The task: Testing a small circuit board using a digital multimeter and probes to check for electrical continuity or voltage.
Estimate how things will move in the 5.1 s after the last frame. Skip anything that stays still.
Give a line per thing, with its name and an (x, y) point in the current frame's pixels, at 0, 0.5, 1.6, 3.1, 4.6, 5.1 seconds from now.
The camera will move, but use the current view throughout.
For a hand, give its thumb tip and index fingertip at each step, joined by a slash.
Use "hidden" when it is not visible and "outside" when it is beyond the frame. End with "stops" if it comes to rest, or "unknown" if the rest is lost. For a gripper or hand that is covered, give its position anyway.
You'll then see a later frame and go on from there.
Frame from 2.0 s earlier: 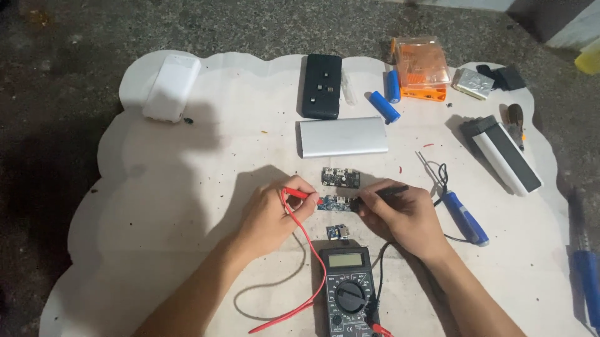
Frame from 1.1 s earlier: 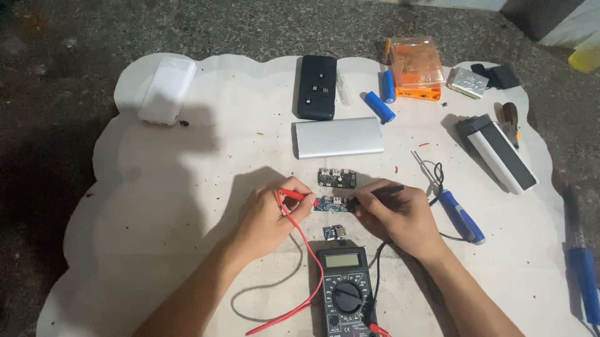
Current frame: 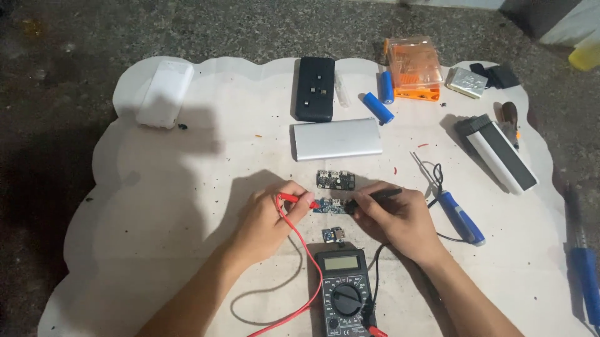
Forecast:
red multimeter probe: (295, 199) (294, 200) (298, 199) (303, 204) stops
left hand: (309, 198)/(306, 206) (310, 198)/(304, 208) (313, 198)/(309, 205) (318, 201)/(316, 205) (325, 204)/(324, 206) (323, 204)/(323, 205)

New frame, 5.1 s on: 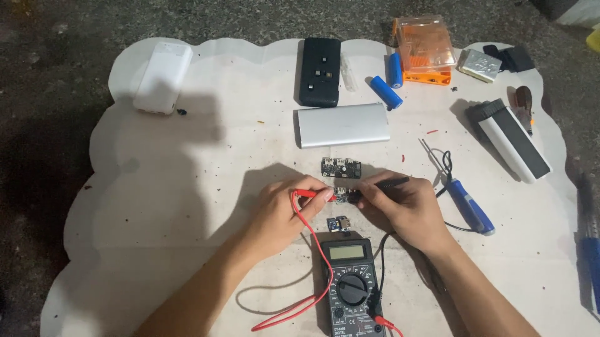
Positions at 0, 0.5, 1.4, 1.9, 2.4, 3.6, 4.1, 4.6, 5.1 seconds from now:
black multimeter probe: (381, 185) (381, 187) (380, 187) (378, 189) (377, 188) (372, 189) (372, 190) (372, 192) (369, 206)
left hand: (328, 192)/(328, 193) (329, 193)/(329, 194) (324, 191)/(325, 193) (321, 187)/(321, 192) (318, 184)/(315, 191) stops
right hand: (360, 187)/(355, 193) (359, 188)/(353, 194) (358, 188)/(353, 191) (357, 190)/(352, 193) (359, 190)/(350, 191) (357, 189)/(347, 185) (356, 190)/(346, 185) (356, 189)/(346, 184) (345, 202)/(343, 195)

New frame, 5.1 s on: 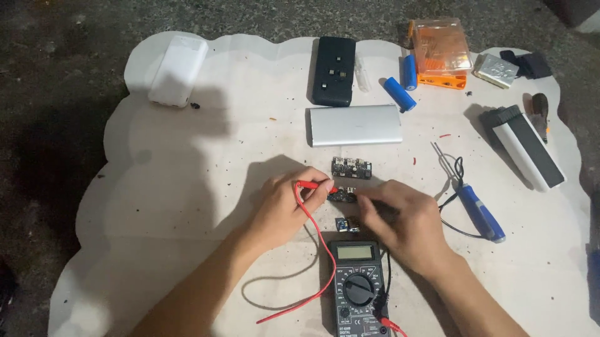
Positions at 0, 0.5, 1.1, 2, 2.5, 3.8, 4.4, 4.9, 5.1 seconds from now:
black multimeter probe: (379, 206) (376, 206) (392, 192) (397, 193) (407, 189) (401, 191) (405, 194) (401, 196) (395, 195)
right hand: (356, 201)/(353, 194) (361, 199)/(359, 202) (381, 174)/(371, 191) (391, 175)/(384, 196) (404, 168)/(388, 191) (393, 173)/(385, 194) (394, 179)/(385, 197) (392, 179)/(386, 201) (387, 180)/(383, 201)

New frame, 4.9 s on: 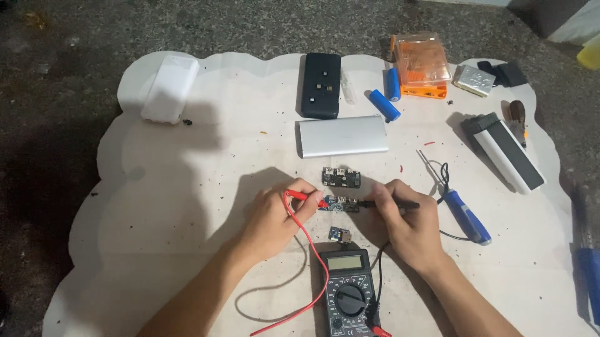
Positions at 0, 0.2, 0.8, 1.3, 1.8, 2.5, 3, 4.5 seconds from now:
right hand: (379, 188)/(375, 210) (375, 189)/(372, 210) (374, 181)/(369, 202) (371, 186)/(370, 207) (383, 181)/(377, 203) (370, 184)/(369, 201) (366, 194)/(365, 206) (367, 192)/(367, 212)

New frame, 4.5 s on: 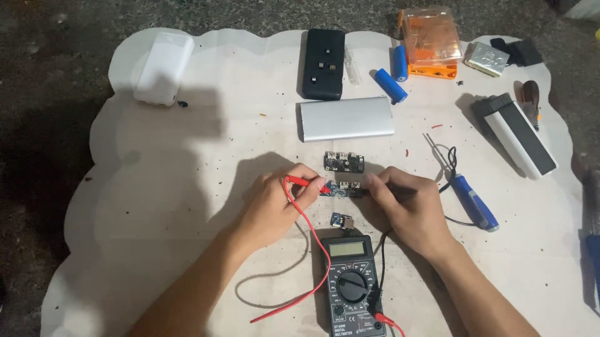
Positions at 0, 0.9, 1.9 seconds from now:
red multimeter probe: (306, 183) (303, 184) (289, 174)
left hand: (320, 183)/(317, 189) (317, 180)/(314, 189) (303, 169)/(297, 182)
right hand: (371, 177)/(370, 197) (361, 178)/(363, 196) (359, 182)/(359, 198)

